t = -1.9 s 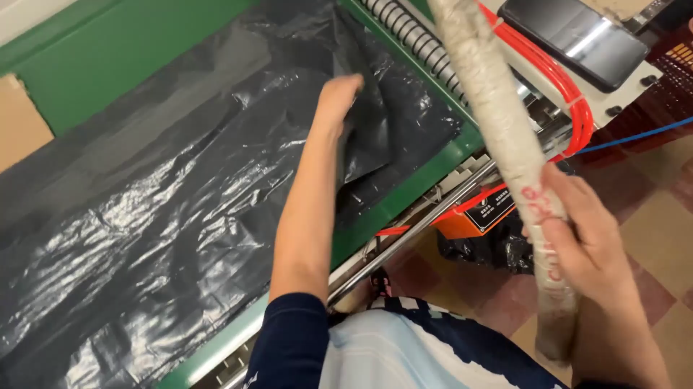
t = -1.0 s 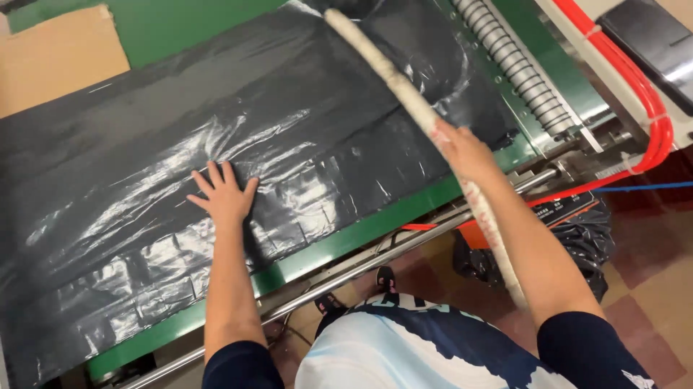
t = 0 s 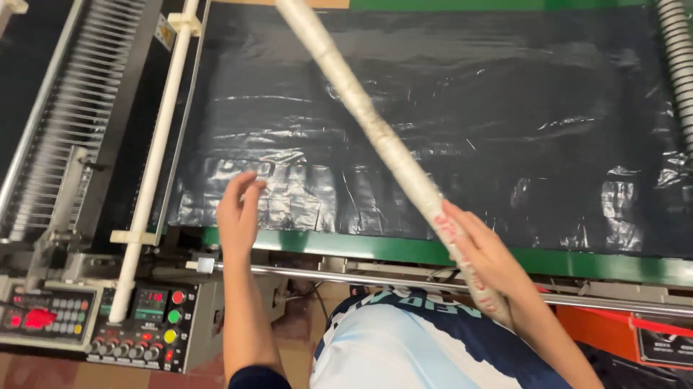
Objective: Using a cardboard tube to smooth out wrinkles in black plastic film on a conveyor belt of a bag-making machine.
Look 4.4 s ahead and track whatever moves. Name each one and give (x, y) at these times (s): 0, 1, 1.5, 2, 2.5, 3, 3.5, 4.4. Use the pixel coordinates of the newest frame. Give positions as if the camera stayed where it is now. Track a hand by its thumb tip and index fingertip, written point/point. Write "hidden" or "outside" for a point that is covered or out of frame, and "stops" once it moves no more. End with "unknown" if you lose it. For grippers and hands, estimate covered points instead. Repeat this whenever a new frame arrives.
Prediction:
long whitish cardboard tube with red writing: (409, 173) hidden hidden (377, 202) (433, 204) (662, 240) (644, 216) (273, 228)
black plastic film sheet: hidden hidden hidden hidden (324, 126) (422, 118) (475, 114) hidden
left hand: (259, 186)/(261, 172) (303, 181)/(298, 166) (296, 182)/(294, 172) (276, 184)/(275, 175) (301, 149)/(290, 139) (466, 192)/(461, 158) (498, 265)/(508, 232) (186, 191)/(164, 172)

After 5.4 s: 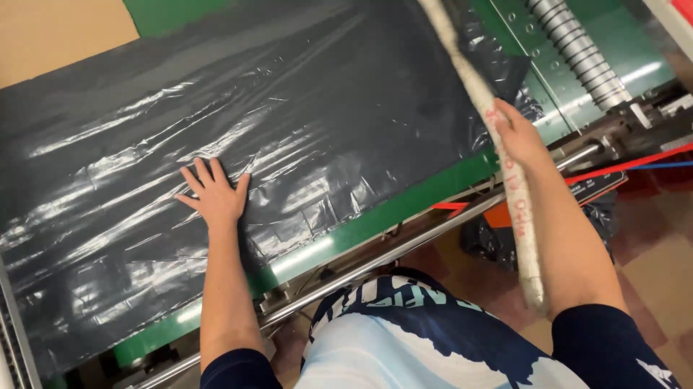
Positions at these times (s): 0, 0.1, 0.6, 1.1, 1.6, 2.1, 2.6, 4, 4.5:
long whitish cardboard tube with red writing: (493, 117) (493, 104) (338, 165) (215, 287) (475, 111) (369, 129) (172, 317) (475, 123) (218, 246)
left hand: (246, 176)/(213, 162) (251, 177)/(220, 162) (138, 229)/(114, 214) (37, 303)/(27, 295) (211, 166)/(179, 158) (177, 186)/(147, 181) outside (421, 162)/(425, 153) (180, 312)/(198, 275)
right hand: (501, 121)/(497, 99) (503, 119)/(502, 97) (392, 192)/(377, 165) (301, 279)/(269, 269) (489, 124)/(485, 105) (410, 166)/(396, 139) (268, 313)/(231, 306) (503, 178)/(498, 141) (297, 260)/(263, 248)

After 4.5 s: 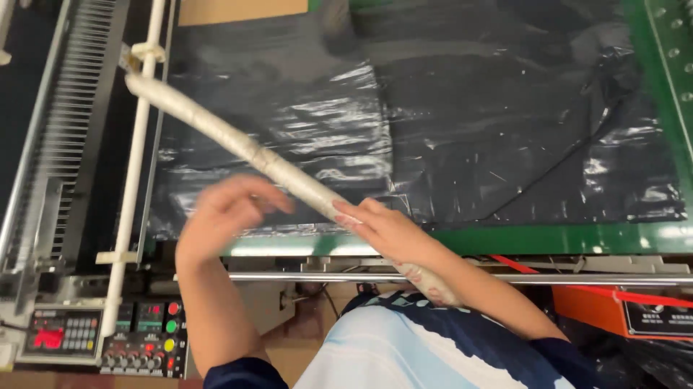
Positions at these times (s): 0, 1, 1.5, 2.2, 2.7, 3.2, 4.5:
long whitish cardboard tube with red writing: (303, 187) (535, 143) (245, 222) (601, 183) (545, 155) (261, 218) (349, 175)
left hand: (265, 213)/(284, 197) (309, 136)/(289, 121) (145, 169)/(129, 162) (324, 134)/(302, 118) (315, 141)/(297, 120) (147, 161)/(133, 151) (265, 147)/(257, 123)
right hand: (357, 228)/(335, 205) (548, 190)/(551, 160) (320, 258)/(293, 238) (602, 205)/(611, 181) (544, 199)/(558, 161) (323, 256)/(301, 233) (383, 216)/(374, 198)

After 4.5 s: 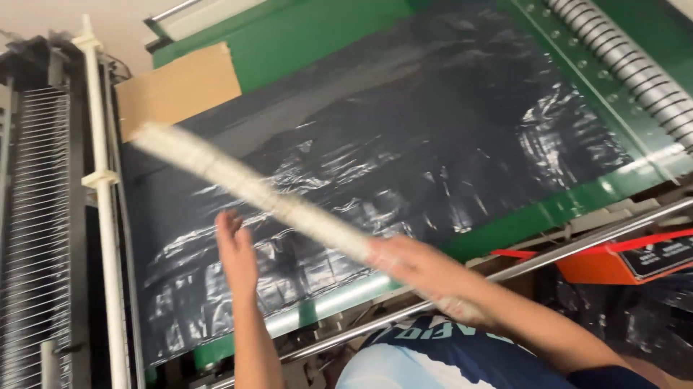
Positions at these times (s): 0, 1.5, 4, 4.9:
long whitish cardboard tube with red writing: (330, 231) (438, 197) (313, 268) (384, 234)
left hand: (242, 231)/(227, 211) (296, 167)/(288, 152) (201, 248)/(183, 242) (248, 226)/(233, 205)
right hand: (377, 260)/(361, 244) (456, 231)/(450, 200) (342, 296)/(326, 278) (425, 285)/(410, 246)

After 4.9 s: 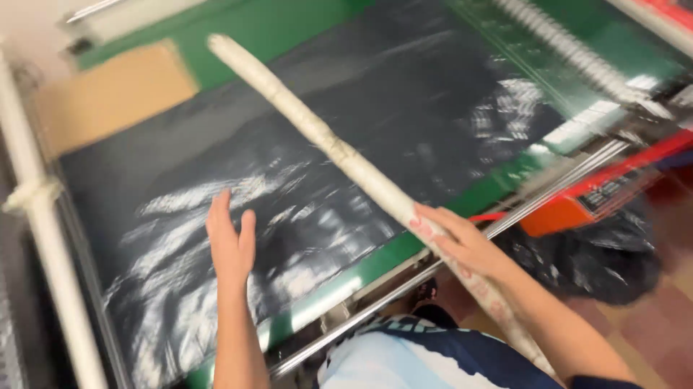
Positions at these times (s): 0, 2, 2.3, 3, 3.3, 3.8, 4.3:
long whitish cardboard tube with red writing: (390, 198) outside outside (316, 266) (423, 157) (530, 120) (564, 121)
black plastic film sheet: hidden hidden hidden (231, 213) (288, 187) (295, 188) (311, 175)

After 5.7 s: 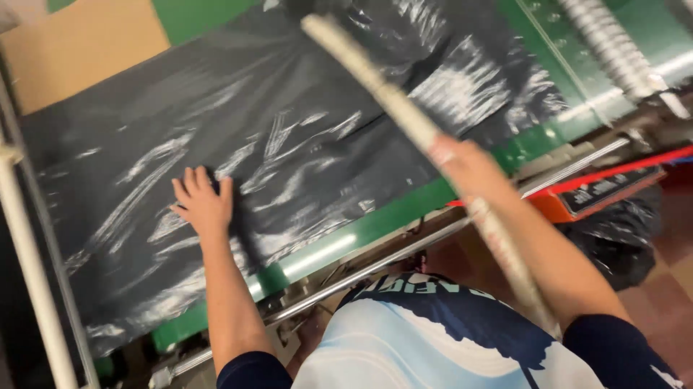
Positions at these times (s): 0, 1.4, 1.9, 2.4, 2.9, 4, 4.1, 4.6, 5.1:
long whitish cardboard tube with red writing: (428, 137) (262, 244) (516, 122) (352, 158) (196, 304) (407, 140) (347, 173) (215, 285) (464, 135)
black plastic film sheet: hidden hidden hidden hidden hidden hidden hidden (80, 218) (253, 129)
left hand: (226, 181)/(201, 169) (129, 221)/(109, 215) (275, 163)/(249, 149) (193, 183)/(164, 174) (32, 310)/(14, 305) (229, 165)/(203, 154) (188, 185)/(163, 174) (59, 283)/(35, 274) (235, 164)/(207, 153)
right hand: (437, 160)/(433, 147) (333, 265)/(301, 250) (534, 147)/(526, 118) (401, 195)/(379, 170) (283, 303)/(252, 298) (439, 186)/(427, 154) (391, 213)/(371, 186) (299, 291)/(267, 282) (474, 147)/(466, 127)

